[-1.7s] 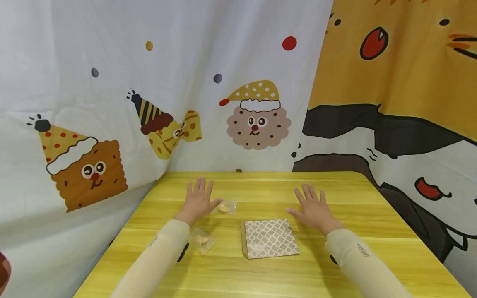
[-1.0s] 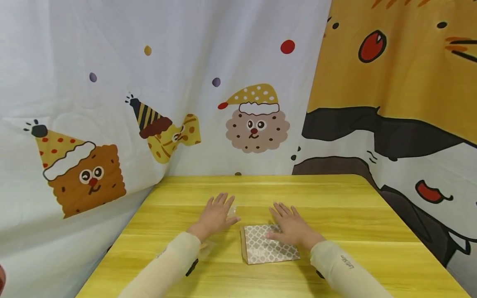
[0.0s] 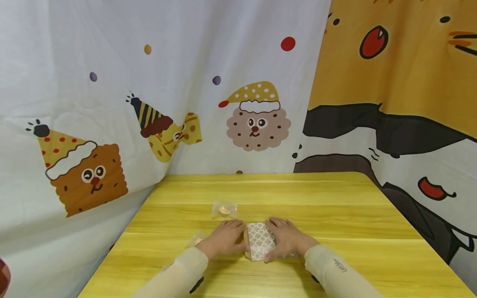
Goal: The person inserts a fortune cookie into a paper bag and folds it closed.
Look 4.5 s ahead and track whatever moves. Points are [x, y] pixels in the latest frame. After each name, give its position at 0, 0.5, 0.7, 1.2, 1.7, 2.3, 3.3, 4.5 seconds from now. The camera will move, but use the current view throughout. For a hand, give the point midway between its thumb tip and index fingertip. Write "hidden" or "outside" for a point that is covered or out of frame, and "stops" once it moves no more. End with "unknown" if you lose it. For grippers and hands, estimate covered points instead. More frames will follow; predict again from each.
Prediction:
left hand: [249, 237] [248, 234] [248, 234] [248, 234] [247, 229] [252, 224] [250, 218] [244, 215]

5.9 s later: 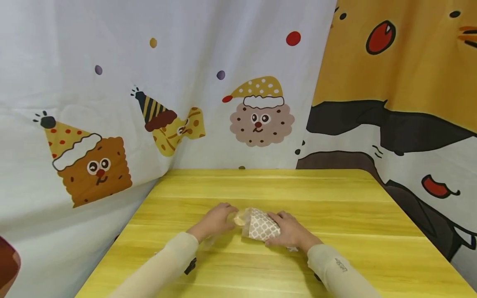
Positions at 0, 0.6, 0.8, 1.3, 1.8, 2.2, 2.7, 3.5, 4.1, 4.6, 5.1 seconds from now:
patterned paper bag: [271, 228] [271, 229] [271, 229] [270, 229] [271, 229] [271, 229] [271, 229] [270, 230] [270, 231] [267, 199] [257, 208]
wrapped fortune cookie: [207, 242] [207, 242] [207, 242] [207, 242] [207, 242] [207, 238] [231, 220] [247, 221] hidden hidden hidden
left hand: [238, 220] [241, 220] [244, 223] [238, 216] [207, 218] [204, 232] [226, 218] [245, 215] [250, 218] unknown
right hand: [268, 228] [268, 229] [268, 228] [267, 229] [267, 229] [267, 229] [267, 230] [267, 230] [267, 231] [269, 195] [268, 208]

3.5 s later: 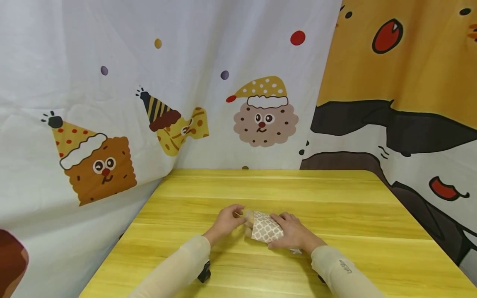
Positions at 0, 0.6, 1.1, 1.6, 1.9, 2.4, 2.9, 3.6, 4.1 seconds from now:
patterned paper bag: [274, 231] [274, 231] [270, 199] [260, 208] [263, 210] [265, 211] stops
right hand: [270, 230] [271, 231] [273, 195] [271, 208] [269, 207] [271, 211] [276, 212] [280, 204] [278, 200]

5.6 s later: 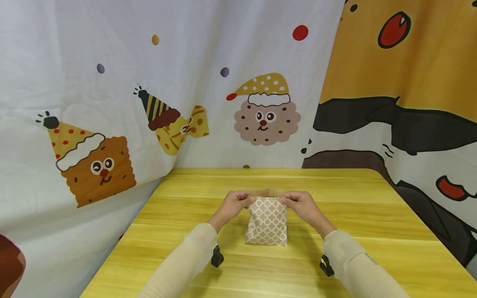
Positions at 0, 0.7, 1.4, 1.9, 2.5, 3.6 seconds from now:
left hand: [256, 202] [260, 199] [269, 202] [269, 199] [273, 204] [266, 200]

